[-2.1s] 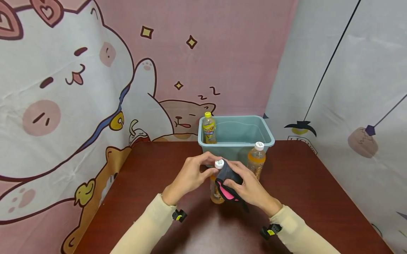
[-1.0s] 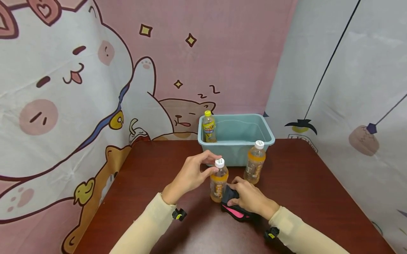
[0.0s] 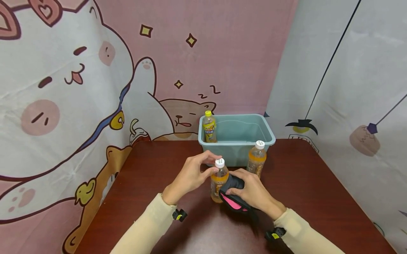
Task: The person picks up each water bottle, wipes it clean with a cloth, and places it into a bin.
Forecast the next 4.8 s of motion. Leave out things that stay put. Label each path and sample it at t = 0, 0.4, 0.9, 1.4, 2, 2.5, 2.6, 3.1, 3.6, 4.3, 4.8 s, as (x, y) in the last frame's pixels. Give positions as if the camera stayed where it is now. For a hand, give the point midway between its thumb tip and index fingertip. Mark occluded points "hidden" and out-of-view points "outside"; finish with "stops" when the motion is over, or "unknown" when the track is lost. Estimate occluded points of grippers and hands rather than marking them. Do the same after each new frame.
dark gray and pink cloth: (233, 194) (234, 187) (232, 183) (230, 181) (232, 182) (233, 188) (233, 190) (236, 204) (235, 204) (234, 195) (233, 186)
right hand: (231, 182) (233, 176) (231, 172) (230, 170) (231, 171) (234, 177) (234, 179) (233, 190) (233, 192) (234, 181) (232, 171)

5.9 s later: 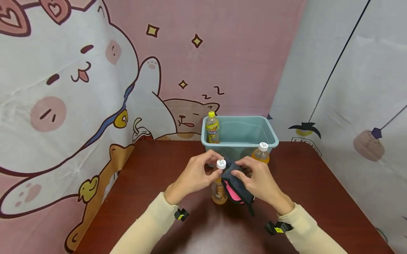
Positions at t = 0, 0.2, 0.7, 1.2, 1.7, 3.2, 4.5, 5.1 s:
dark gray and pink cloth: (236, 185) (238, 184) (240, 181) (233, 181) (234, 183) (237, 205) (236, 197) (235, 185)
right hand: (237, 171) (241, 171) (244, 168) (233, 165) (233, 169) (235, 192) (235, 183) (234, 171)

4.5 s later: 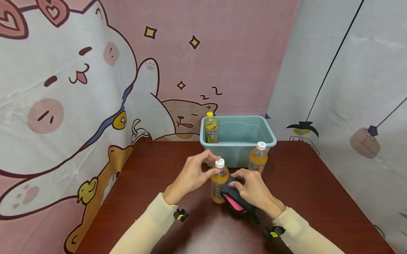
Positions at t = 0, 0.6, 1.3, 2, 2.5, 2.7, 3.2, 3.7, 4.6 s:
dark gray and pink cloth: (235, 196) (234, 185) (231, 184) (230, 188) (229, 199) (230, 203) (232, 207) (232, 203) (229, 185)
right hand: (234, 182) (233, 170) (229, 168) (231, 174) (231, 183) (231, 187) (231, 193) (231, 186) (229, 168)

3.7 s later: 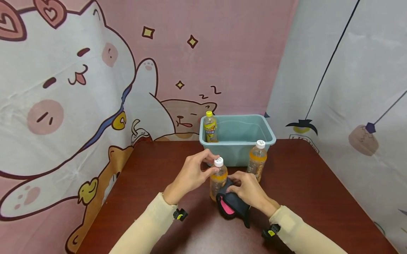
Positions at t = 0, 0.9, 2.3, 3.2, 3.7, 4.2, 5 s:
dark gray and pink cloth: (231, 201) (228, 184) (232, 189) (234, 208) (234, 205) (234, 188) (232, 181)
right hand: (231, 185) (228, 167) (232, 174) (230, 194) (230, 188) (231, 172) (230, 165)

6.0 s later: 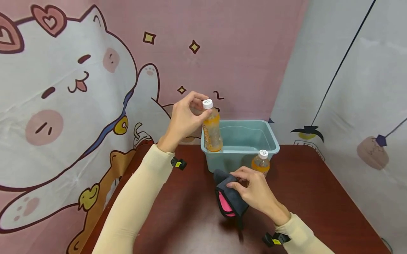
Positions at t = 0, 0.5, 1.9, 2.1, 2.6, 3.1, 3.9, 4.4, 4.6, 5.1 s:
white-capped orange drink bottle: (212, 128) (215, 131) (213, 141) stops
white-capped orange drink bottle: (261, 165) (261, 165) (261, 165) (261, 165) (261, 165) (259, 170) (237, 171) (223, 181) (222, 184) (220, 187)
dark gray and pink cloth: (230, 195) (233, 200) (233, 202) (234, 201) (238, 198) (240, 200) (248, 204) (251, 200) (249, 196) (237, 184)
left hand: (214, 105) (221, 112) (219, 128) (226, 126) (268, 153) (270, 157) (247, 154) (231, 162) (228, 165) (227, 171)
right hand: (232, 182) (235, 187) (235, 189) (237, 188) (242, 187) (244, 189) (251, 192) (257, 186) (255, 182) (241, 170)

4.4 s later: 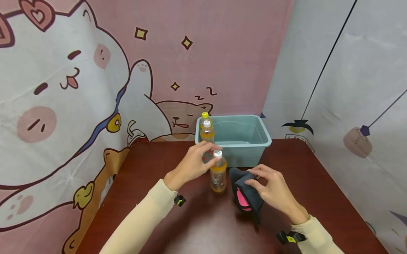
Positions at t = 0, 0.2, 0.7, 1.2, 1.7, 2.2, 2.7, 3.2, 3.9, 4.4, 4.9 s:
white-capped orange drink bottle: (218, 173) (217, 176) (215, 179) stops
dark gray and pink cloth: (245, 191) (243, 188) (231, 177) (223, 178) (231, 186) (231, 200) (231, 201) (231, 193) (228, 181) (229, 182) (231, 194)
left hand: (225, 156) (223, 158) (222, 164) (218, 165) (219, 165) (218, 166) stops
right hand: (250, 178) (248, 174) (235, 163) (223, 165) (229, 173) (227, 188) (227, 188) (227, 179) (224, 165) (225, 168) (227, 181)

